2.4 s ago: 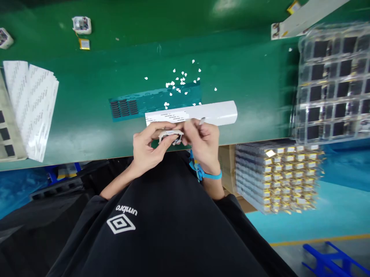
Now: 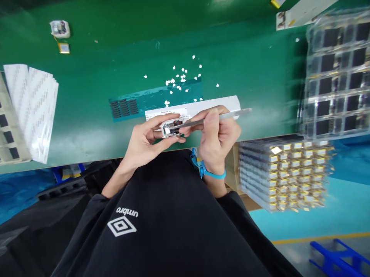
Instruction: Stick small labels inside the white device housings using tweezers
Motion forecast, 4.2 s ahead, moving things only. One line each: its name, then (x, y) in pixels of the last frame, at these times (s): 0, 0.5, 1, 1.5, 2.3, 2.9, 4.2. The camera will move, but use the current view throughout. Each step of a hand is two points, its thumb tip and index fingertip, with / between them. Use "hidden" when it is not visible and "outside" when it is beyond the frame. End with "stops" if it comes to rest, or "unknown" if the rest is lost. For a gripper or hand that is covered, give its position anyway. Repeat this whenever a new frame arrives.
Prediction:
metal tweezers: (212, 119) (210, 121) (209, 119) (210, 121) (205, 133) (206, 124) (203, 115)
white device housing with yellow battery: (172, 129) (170, 128) (170, 127) (171, 128) (169, 131) (160, 131) (153, 128)
left hand: (182, 141)/(182, 118) (181, 137)/(179, 112) (182, 138)/(180, 112) (172, 133)/(179, 113) (168, 131)/(179, 120) (157, 130)/(166, 118) (153, 130)/(157, 117)
right hand: (211, 109)/(192, 122) (210, 112)/(191, 122) (208, 112)/(190, 123) (208, 115)/(189, 123) (206, 131)/(187, 128) (216, 124)/(203, 119) (191, 112)/(187, 111)

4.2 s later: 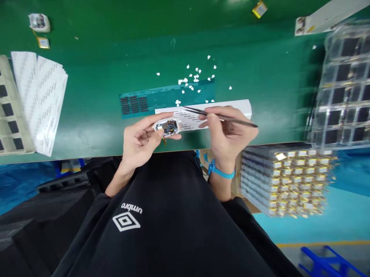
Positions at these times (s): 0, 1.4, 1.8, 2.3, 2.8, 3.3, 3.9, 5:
metal tweezers: (221, 117) (177, 99) (200, 120) (203, 132) (212, 143) (187, 155) (186, 150) (220, 135)
white device housing with yellow battery: (167, 128) (133, 124) (138, 111) (161, 119) (166, 122) (159, 117) (162, 112) (152, 97)
small black label strip: hidden (151, 72) (174, 88) (180, 99) hidden hidden hidden hidden
left hand: (167, 129)/(171, 117) (138, 107)/(142, 112) (141, 104)/(141, 108) (163, 117)/(165, 121) (175, 121)/(164, 123) (168, 115)/(150, 124) (172, 110)/(158, 119) (163, 102)/(148, 97)
right hand: (208, 114)/(204, 112) (175, 99)/(153, 92) (200, 115)/(183, 107) (197, 133)/(188, 122) (204, 137)/(198, 131) (185, 149)/(170, 150) (184, 151)/(168, 148) (214, 132)/(211, 122)

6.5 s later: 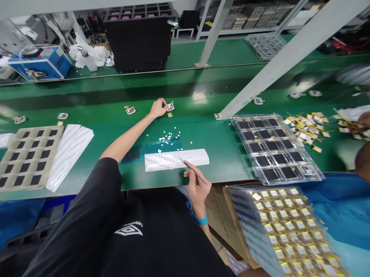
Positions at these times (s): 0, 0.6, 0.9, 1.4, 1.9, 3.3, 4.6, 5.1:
metal tweezers: (194, 171) (190, 155) (176, 162) (169, 159) (166, 165) (165, 170) (165, 174) (163, 173)
white device housing with yellow battery: (169, 107) (160, 144) (160, 155) (155, 157) (150, 161) (151, 162) stops
left hand: (168, 106)/(168, 105) (165, 143)/(164, 139) (160, 154)/(164, 149) (156, 155)/(159, 150) (149, 161)/(152, 156) (152, 160)/(153, 156) (152, 165)/(152, 163) (155, 158)/(152, 162)
right hand: (192, 169)/(185, 162) (191, 155)/(182, 148) (169, 158)/(166, 152) (162, 155)/(158, 153) (159, 159)/(153, 154) (163, 160)/(156, 159) (161, 163)/(152, 161) (162, 163)/(148, 156)

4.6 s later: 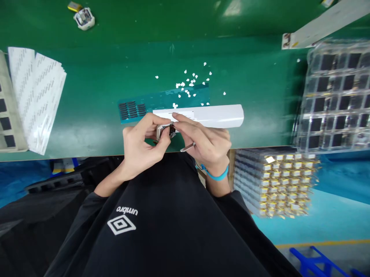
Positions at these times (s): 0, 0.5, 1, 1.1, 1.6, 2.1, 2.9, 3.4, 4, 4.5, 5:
metal tweezers: (190, 145) (188, 146) (207, 132) (212, 133) (274, 136) (233, 119) (231, 119) (257, 125) (233, 128) stops
white device housing with yellow battery: (166, 132) (169, 130) (172, 140) (174, 141) (187, 132) (183, 129) (187, 130) (192, 125) (190, 129) stops
left hand: (168, 130)/(170, 128) (178, 123)/(171, 129) (180, 132)/(176, 137) (182, 139)/(181, 139) (193, 134)/(199, 133) (183, 129)/(189, 126) (185, 128)/(193, 118) (199, 126)/(202, 118) (196, 141)/(204, 118) (193, 141)/(203, 119) (193, 139)/(202, 122)
right hand: (182, 128)/(170, 124) (185, 128)/(165, 118) (178, 126)/(170, 126) (180, 131)/(178, 134) (306, 128)/(237, 129) (225, 112)/(213, 116) (226, 114)/(213, 115) (258, 116)/(233, 123) (224, 123)/(208, 128) (222, 123)/(208, 128) (220, 122)/(208, 127)

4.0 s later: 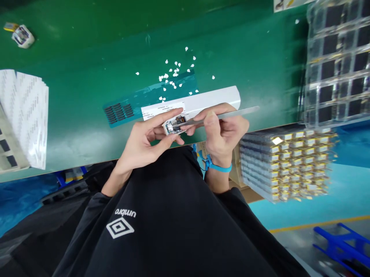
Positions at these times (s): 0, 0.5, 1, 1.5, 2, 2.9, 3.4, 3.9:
metal tweezers: (217, 117) (214, 116) (213, 117) (205, 124) (197, 108) (143, 98) (150, 96) (162, 116)
white device housing with yellow battery: (175, 125) (174, 126) (174, 127) (169, 132) (150, 133) (130, 124) (130, 119) (104, 111)
small black label strip: hidden hidden hidden hidden hidden hidden (126, 80) (134, 93)
left hand: (182, 137)/(187, 111) (179, 137)/(185, 112) (178, 135)/(186, 115) (172, 134)/(178, 122) (148, 130)/(157, 122) (132, 122)/(133, 122) (129, 122)/(135, 121) (102, 115)/(106, 114)
right hand: (206, 113)/(191, 121) (203, 114)/(191, 121) (200, 114)/(190, 120) (197, 119)/(181, 127) (193, 105)/(177, 100) (132, 101)/(131, 106) (142, 98)/(134, 96) (161, 115)/(145, 111)

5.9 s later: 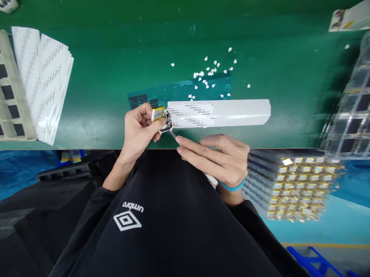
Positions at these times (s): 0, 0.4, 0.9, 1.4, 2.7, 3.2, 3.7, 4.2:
metal tweezers: (192, 158) (192, 158) (203, 151) (206, 149) (243, 129) (256, 129) (272, 135) (220, 140)
white device housing with yellow battery: (165, 121) (166, 121) (169, 113) (165, 114) outside outside stops
white device housing with yellow battery: outside outside outside outside outside outside hidden (203, 130)
left hand: (170, 120)/(149, 123) (175, 117)/(151, 125) (176, 113)/(165, 110) (174, 113)/(155, 114) outside outside (260, 85)/(248, 79) (191, 114)/(199, 107)
right hand: (185, 149)/(179, 150) (183, 151)/(177, 151) (192, 140)/(184, 138) (192, 141)/(184, 135) (237, 127)/(232, 116) (257, 132)/(236, 120) (254, 118)/(269, 101) (200, 117)/(198, 117)

